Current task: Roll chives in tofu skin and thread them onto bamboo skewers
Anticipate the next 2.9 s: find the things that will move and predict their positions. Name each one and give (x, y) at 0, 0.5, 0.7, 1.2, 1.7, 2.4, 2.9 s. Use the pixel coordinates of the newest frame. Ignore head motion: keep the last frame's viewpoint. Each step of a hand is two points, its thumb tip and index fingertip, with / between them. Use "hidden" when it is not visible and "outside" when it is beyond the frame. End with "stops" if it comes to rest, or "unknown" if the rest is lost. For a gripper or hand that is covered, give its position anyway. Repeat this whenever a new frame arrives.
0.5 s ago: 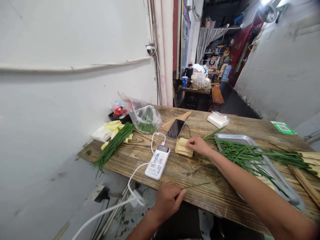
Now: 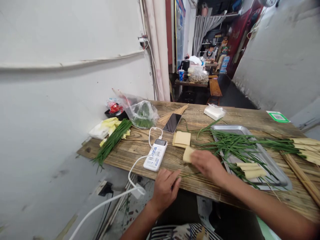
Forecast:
single tofu skin sheet: (189, 155) (227, 173) stops
small bunch of chives: hidden hidden hidden hidden (234, 141) (245, 127) (249, 133)
left hand: (179, 178)/(182, 173) (194, 182)/(197, 173) (199, 181)/(203, 176) (219, 167)/(226, 162) (233, 155)/(240, 149) (242, 132)/(245, 134) (251, 136)/(248, 136)

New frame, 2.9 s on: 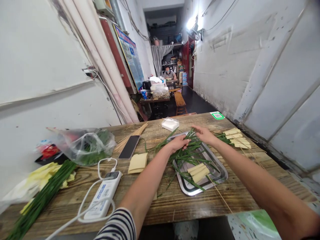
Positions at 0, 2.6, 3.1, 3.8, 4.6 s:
small bunch of chives: (190, 137) (181, 139) (176, 142) (179, 137) (179, 147)
left hand: (192, 140)/(190, 141) (185, 133)/(182, 136) (178, 139)/(180, 141) (182, 138)/(181, 142) (185, 145)/(183, 148)
right hand: (196, 134)/(189, 125) (188, 138)/(187, 138) (203, 122)/(202, 127) (190, 131)/(185, 128) (184, 144)/(187, 145)

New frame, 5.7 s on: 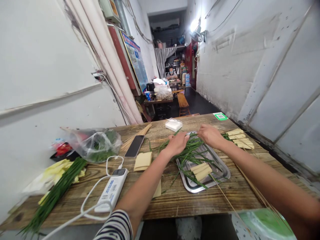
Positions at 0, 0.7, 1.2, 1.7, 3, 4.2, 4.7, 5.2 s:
single tofu skin sheet: (158, 189) (158, 189) (158, 189) (158, 189) (158, 189) (158, 189) (153, 182) (155, 181)
small bunch of chives: (191, 137) (192, 134) (187, 134) (185, 148) (155, 159) (150, 183) (151, 188) (153, 190)
left hand: (189, 137)/(190, 136) (191, 134)/(192, 140) (189, 135)/(187, 140) (191, 149)/(183, 152) (163, 165)/(160, 171) (147, 188)/(155, 187) (145, 194)/(153, 189) (148, 194)/(154, 192)
right hand: (198, 135)/(201, 138) (192, 133)/(195, 139) (188, 133)/(189, 138) (191, 147)/(190, 149) (164, 168)/(157, 158) (152, 185)/(149, 187) (153, 190)/(150, 191) (157, 192)/(158, 193)

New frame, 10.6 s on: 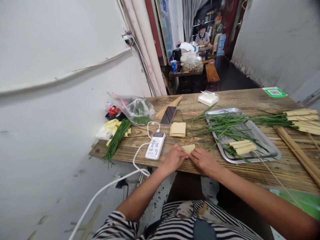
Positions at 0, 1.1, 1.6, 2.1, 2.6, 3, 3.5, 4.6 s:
left hand: (189, 156)/(189, 160) (186, 156)/(187, 157) (187, 156)/(187, 158) (185, 156)/(186, 156) (184, 153)/(186, 156) (184, 156)/(187, 153) (185, 157)/(187, 153) (187, 157)/(187, 148)
right hand: (191, 159)/(189, 158) (190, 155)/(193, 158) (190, 156)/(192, 158) (190, 155)/(193, 159) (191, 158)/(190, 157) (189, 157)/(191, 157) (189, 155)/(190, 156) (190, 159)/(186, 149)

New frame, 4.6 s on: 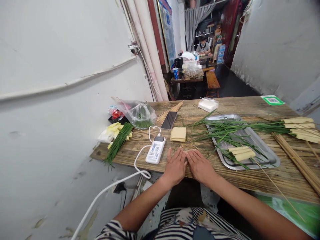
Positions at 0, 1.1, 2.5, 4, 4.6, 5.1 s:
bamboo skewer with tofu skin rolls: (242, 153) (242, 153) (216, 157) (192, 167) stops
left hand: (187, 162)/(187, 153) (187, 160)/(188, 151) (183, 155)/(189, 150) (187, 152)/(190, 150) stops
right hand: (190, 163)/(186, 154) (196, 153)/(190, 143) (247, 193)/(241, 177) (207, 187)/(202, 176) stops

